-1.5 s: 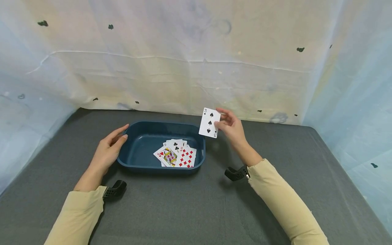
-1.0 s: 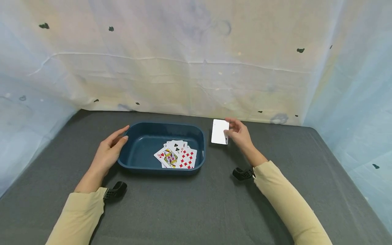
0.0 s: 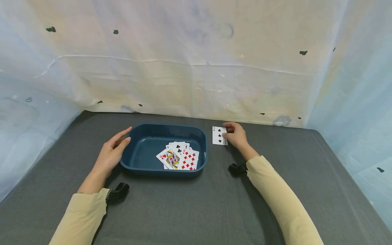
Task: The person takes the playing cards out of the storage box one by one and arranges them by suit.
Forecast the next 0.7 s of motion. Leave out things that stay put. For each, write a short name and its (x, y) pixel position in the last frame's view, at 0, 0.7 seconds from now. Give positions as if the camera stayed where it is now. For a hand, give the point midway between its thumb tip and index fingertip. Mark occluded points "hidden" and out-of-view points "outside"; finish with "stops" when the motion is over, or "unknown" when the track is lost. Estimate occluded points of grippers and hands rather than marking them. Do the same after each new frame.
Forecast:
right hand: (222, 129) (199, 119)

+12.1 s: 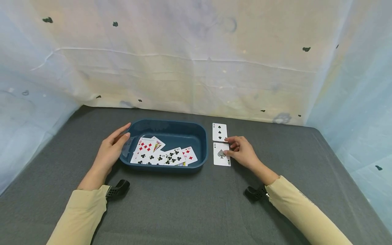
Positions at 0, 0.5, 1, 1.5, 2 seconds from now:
right hand: (223, 146) (204, 127) (169, 132) (159, 145) unknown

